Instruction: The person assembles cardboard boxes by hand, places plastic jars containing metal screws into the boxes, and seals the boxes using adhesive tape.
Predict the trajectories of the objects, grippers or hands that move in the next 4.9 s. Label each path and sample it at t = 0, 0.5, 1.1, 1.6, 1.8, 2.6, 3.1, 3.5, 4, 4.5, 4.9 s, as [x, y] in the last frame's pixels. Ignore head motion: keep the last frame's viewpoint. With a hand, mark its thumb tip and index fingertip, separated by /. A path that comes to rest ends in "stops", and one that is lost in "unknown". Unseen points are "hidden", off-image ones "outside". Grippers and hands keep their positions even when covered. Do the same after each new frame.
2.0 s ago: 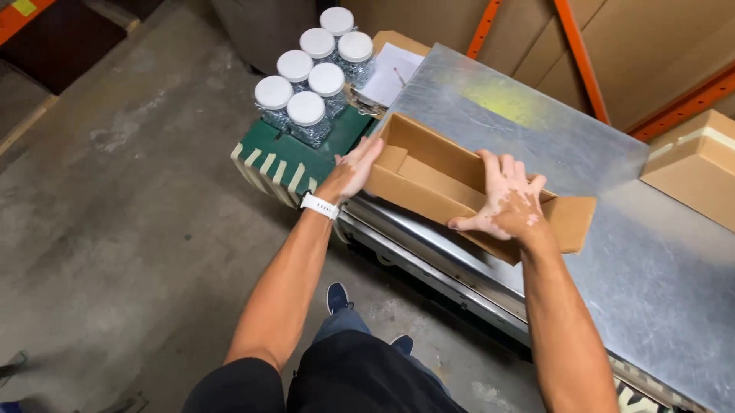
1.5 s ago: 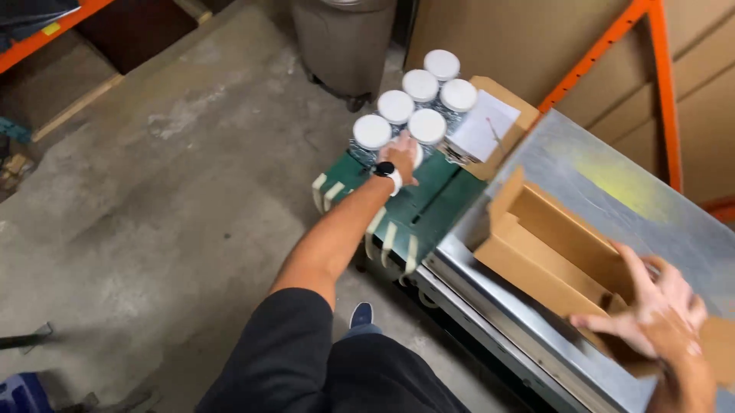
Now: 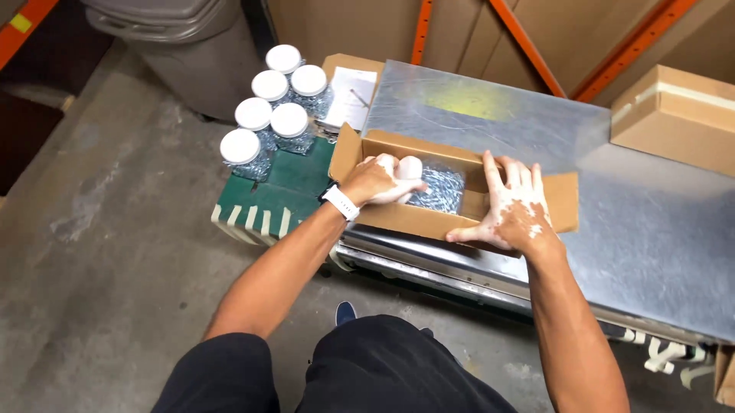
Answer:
long cardboard box: [436, 193] [446, 190] [447, 191] [445, 190] [446, 190] [448, 189] [455, 192] [455, 192] [442, 188] stops
white-lidded jar of screws: [431, 186] [421, 174] [421, 174] hidden hidden hidden hidden hidden hidden hidden hidden
strip of masking tape: [285, 224] [285, 224] [285, 224] [319, 241] [328, 246] [374, 255] [426, 178] [451, 175] [428, 171] stops
left hand: [423, 191]/[399, 172] [387, 256]/[354, 163] [389, 186]/[346, 122] [322, 191]/[327, 181] [323, 242]/[320, 244] [382, 243]/[375, 229] [424, 145]/[420, 140] [406, 146]/[398, 142] [370, 142]/[369, 146] [365, 150]/[358, 151] [363, 151]/[355, 150]
right hand: [446, 243]/[487, 154] [455, 256]/[531, 196] [493, 197]/[551, 145] [422, 213]/[423, 172] [422, 213]/[426, 173] [418, 206]/[418, 177] [412, 184]/[423, 190] [505, 189]/[504, 205] [491, 187]/[501, 207] [492, 186]/[507, 207] [488, 186]/[515, 206]

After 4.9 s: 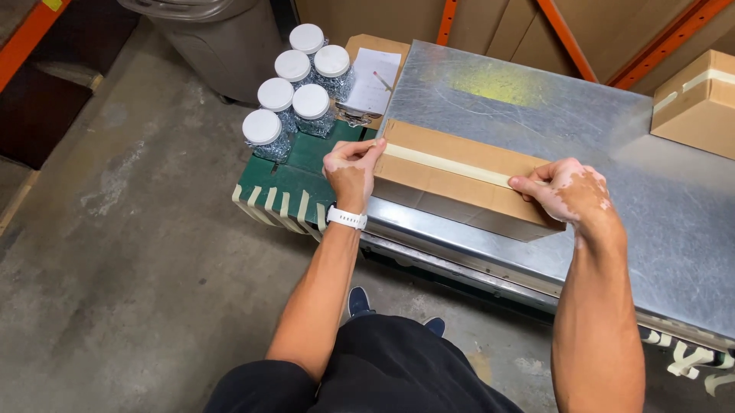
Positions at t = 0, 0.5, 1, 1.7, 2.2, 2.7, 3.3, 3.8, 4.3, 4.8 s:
long cardboard box: [465, 180] [461, 180] [469, 178] [466, 176] [465, 180] [467, 179] [476, 165] [543, 73] [589, 71] [628, 69]
strip of masking tape: [448, 165] [445, 165] [455, 166] [473, 169] [470, 174] [470, 171] [475, 154] [550, 54] [600, 50] [634, 49]
left hand: [384, 140]/[376, 139] [377, 138]/[357, 146] [402, 138]/[377, 154] [393, 138]/[374, 151] [390, 138]/[372, 147] [394, 140]/[378, 145] [405, 156]/[387, 135] [480, 57]/[456, 54] [515, 43]/[493, 41] [605, 155]/[595, 147]
right hand: [513, 181]/[541, 203] [513, 181]/[529, 203] [512, 183]/[525, 197] [557, 190]/[559, 210] [578, 185]/[577, 200] [497, 212]/[510, 190] [543, 209]/[574, 180] [626, 110]/[636, 75] [641, 120]/[683, 79] [683, 208]/[723, 159]

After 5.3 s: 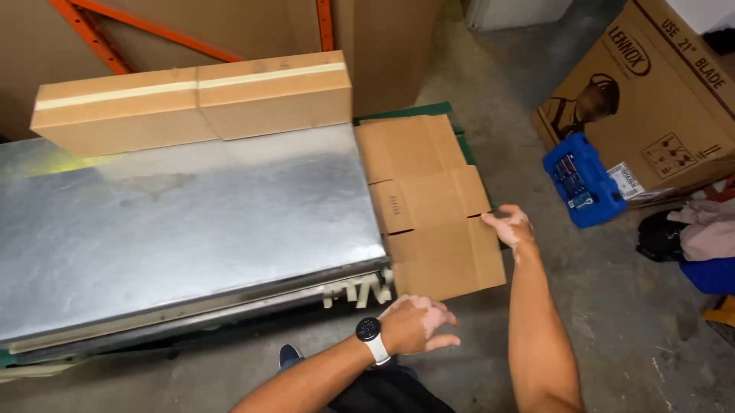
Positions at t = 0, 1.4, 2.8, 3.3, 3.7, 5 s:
small cardboard box: [439, 233] [169, 218] [24, 239] [38, 246] [17, 242] outside
left hand: [460, 344]/[456, 327] [209, 298]/[86, 241] [0, 278]/outside [9, 262]/outside outside outside
right hand: [485, 213]/[511, 203] [21, 188]/[33, 175] outside/[13, 206] [9, 247]/[28, 202] [22, 238]/[43, 186] outside

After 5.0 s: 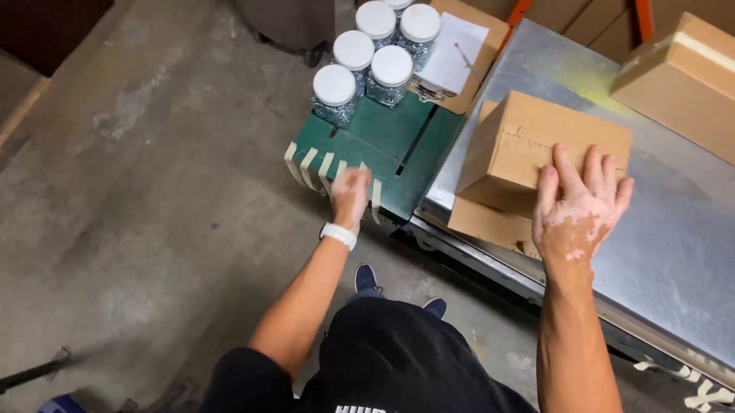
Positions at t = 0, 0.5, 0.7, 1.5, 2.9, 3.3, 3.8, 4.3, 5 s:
small cardboard box: [546, 161] [540, 171] [543, 166] [565, 176] [550, 165] [553, 168] [548, 165] stops
strip of masking tape: [377, 197] [382, 199] [406, 212] [550, 127] [533, 135] [535, 140] [553, 146] stops
left hand: [371, 171]/[376, 168] [377, 211]/[377, 215] [412, 214]/[406, 210] [521, 100]/[516, 101] [491, 122]/[471, 128] [508, 106]/[480, 122] [514, 116]/[476, 125] [519, 121]/[481, 129] [520, 128]/[482, 135]
right hand: [551, 166]/[558, 146] [554, 170]/[555, 158] [541, 161]/[554, 160] [600, 151]/[596, 163] [586, 158]/[588, 167] [583, 157]/[585, 165] [609, 171]/[617, 184] [628, 159]/[613, 174] [582, 182]/[586, 199]

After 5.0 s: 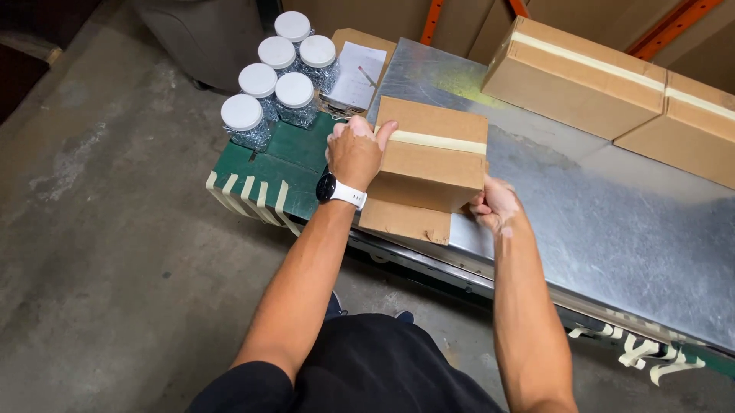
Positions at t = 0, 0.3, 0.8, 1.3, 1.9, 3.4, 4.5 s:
white-lidded jar of screws: [246, 122] [246, 122] [246, 122] [246, 122] [246, 122] [260, 48] [415, 164]
small cardboard box: [427, 158] [431, 156] [432, 160] [428, 116] [421, 141] [404, 147] [422, 151]
left hand: [392, 128]/[367, 139] [392, 126]/[368, 137] [394, 120]/[376, 144] [337, 113]/[364, 117] [389, 135]/[364, 85] [273, 60]/[236, 57] [367, 207]/[327, 117]
right hand: [469, 170]/[475, 184] [397, 153]/[409, 136] [477, 145]/[483, 127] [434, 207]/[452, 196] [423, 199]/[440, 112] [427, 206]/[451, 121] [437, 208]/[521, 162]

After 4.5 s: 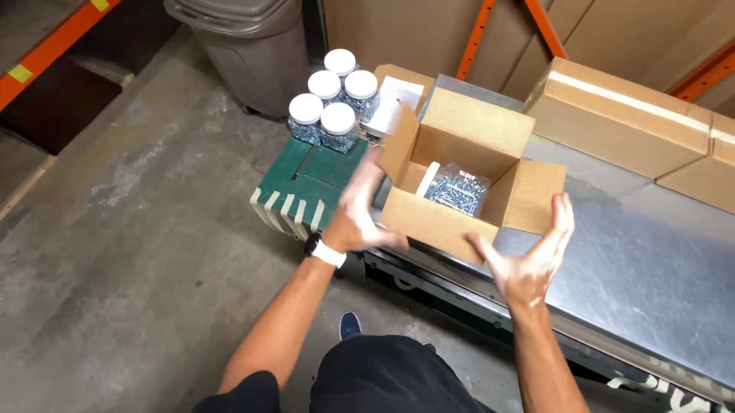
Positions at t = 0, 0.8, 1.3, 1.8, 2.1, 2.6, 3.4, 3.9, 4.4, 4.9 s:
small cardboard box: [459, 178] [456, 179] [450, 180] [440, 181] [447, 175] [463, 179] stops
strip of masking tape: [317, 216] [317, 216] [320, 224] [322, 227] [378, 186] [460, 176] [455, 152] [452, 159] stops
left hand: [404, 227]/[372, 142] [427, 174]/[403, 135] [307, 235]/[309, 234] [321, 235]/[325, 237] [381, 198]/[379, 187] [450, 136]/[445, 133] [425, 131]/[426, 135] [416, 141]/[413, 148] [414, 146]/[407, 148] [413, 145]/[366, 130]
right hand: [470, 234]/[558, 194] [449, 203]/[457, 176] [420, 200]/[447, 173] [415, 195]/[447, 174] [440, 173]/[447, 177] [454, 170]/[457, 170] [494, 168]/[497, 178] [489, 176]/[495, 187] stops

